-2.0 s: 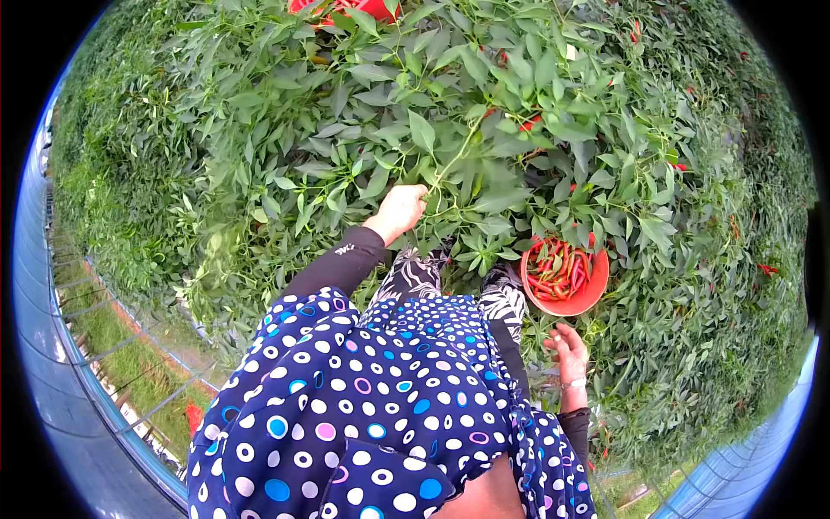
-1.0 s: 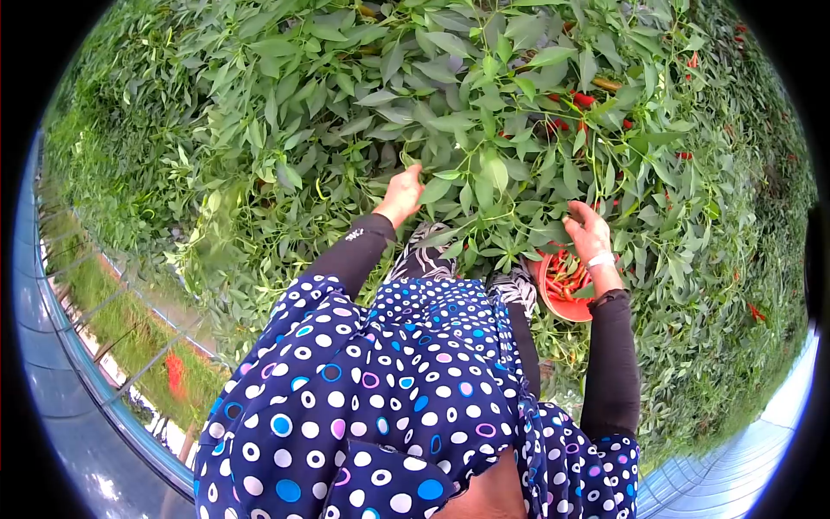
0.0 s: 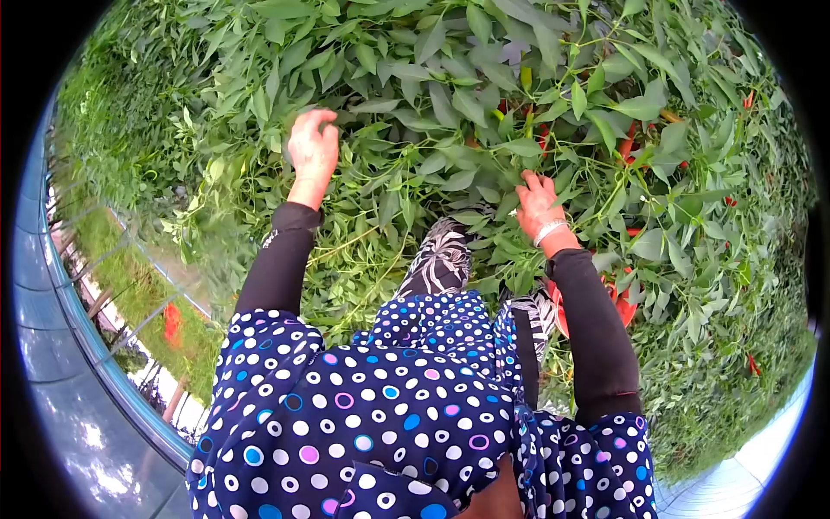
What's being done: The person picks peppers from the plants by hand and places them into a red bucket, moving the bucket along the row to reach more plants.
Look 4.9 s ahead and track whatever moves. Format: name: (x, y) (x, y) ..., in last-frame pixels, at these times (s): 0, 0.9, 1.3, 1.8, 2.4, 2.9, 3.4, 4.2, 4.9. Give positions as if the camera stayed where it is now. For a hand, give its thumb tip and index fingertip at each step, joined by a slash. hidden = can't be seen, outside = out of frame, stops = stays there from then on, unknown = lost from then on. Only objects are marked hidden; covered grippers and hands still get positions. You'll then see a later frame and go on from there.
curved red chili pepper: hidden hidden hidden (443, 271) (605, 310) (561, 287) (567, 201) hidden hidden
left hand: (331, 129)/(335, 122) (424, 98)/(425, 90) (410, 132)/(414, 132) (443, 237)/(449, 237) (550, 226)/(562, 209) (473, 183)/(475, 171) (484, 134)/(488, 143) (510, 185)/(517, 193) (517, 181)/(529, 188)
right hand: (526, 208)/(522, 193) (525, 197)/(525, 175) (517, 202)/(517, 179) (495, 271)/(498, 247) (626, 284)/(628, 271) (565, 243)/(563, 236) (557, 149)/(557, 144) (535, 188)/(536, 179) unknown

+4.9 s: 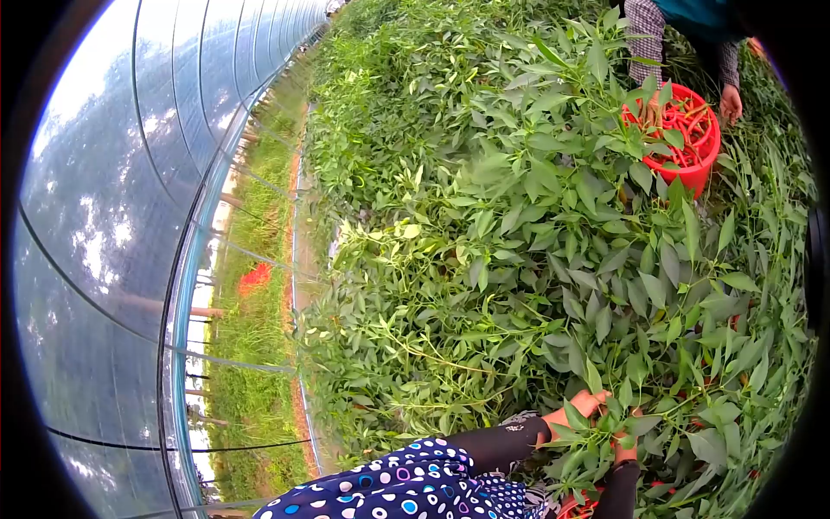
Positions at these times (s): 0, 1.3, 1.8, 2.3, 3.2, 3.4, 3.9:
left hand: (607, 391)/(611, 403) (524, 448)/(525, 426) unknown

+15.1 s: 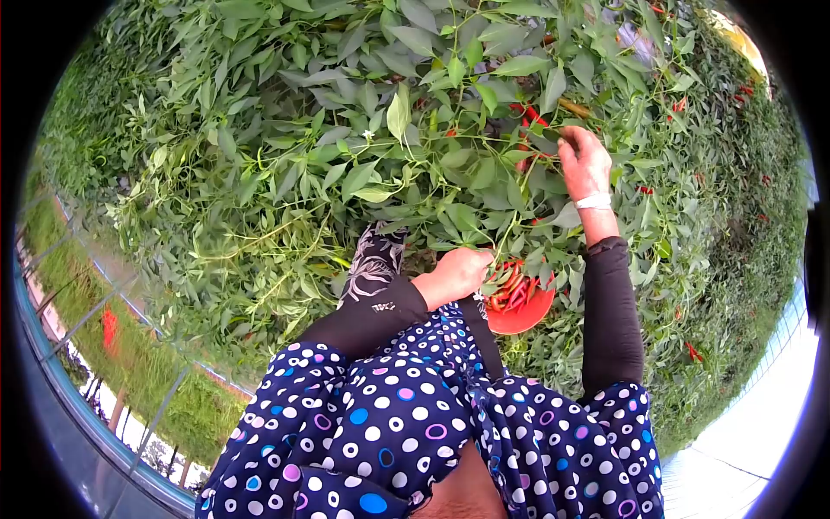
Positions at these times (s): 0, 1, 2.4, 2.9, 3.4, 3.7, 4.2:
bunch of red and orange chili peppers: hidden hidden (462, 121) (483, 152) (450, 219) (457, 240) (431, 219)
left hand: (486, 271)/(490, 266) (497, 140)/(486, 122) (293, 267)/(300, 268) (285, 271)/(289, 273) (382, 110)/(385, 103) (388, 94)/(389, 84) (402, 95)/(407, 87)
right hand: (560, 143)/(561, 134) (544, 191)/(547, 173) (446, 131)/(445, 132) (455, 157)/(460, 148) (439, 226)/(441, 214) (445, 251)/(443, 240) (418, 227)/(415, 218)

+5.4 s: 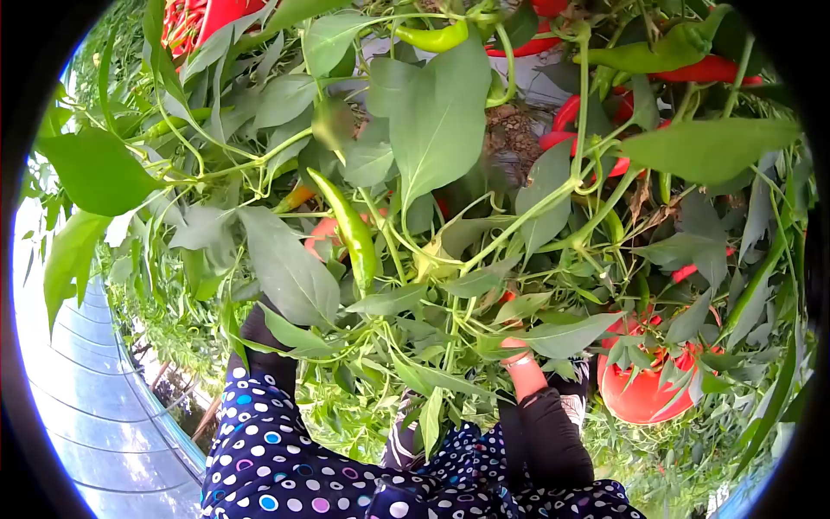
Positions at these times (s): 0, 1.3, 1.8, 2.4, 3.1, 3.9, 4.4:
bunch of red and orange chili peppers: (507, 300) (576, 450) outside outside outside (235, 487) (231, 494)
red chili pepper: hidden (373, 415) outside outside outside outside (242, 515)
left hand: (364, 219)/(371, 196) (364, 403)/(369, 385) outside outside/(304, 510) outside/(246, 518) outside/(215, 492) (200, 499)/(203, 485)
right hand: (512, 308)/(495, 296) (528, 452)/(531, 433) outside/(392, 510) outside outside/(225, 515) (288, 493)/(280, 477) (274, 518)/(261, 499)

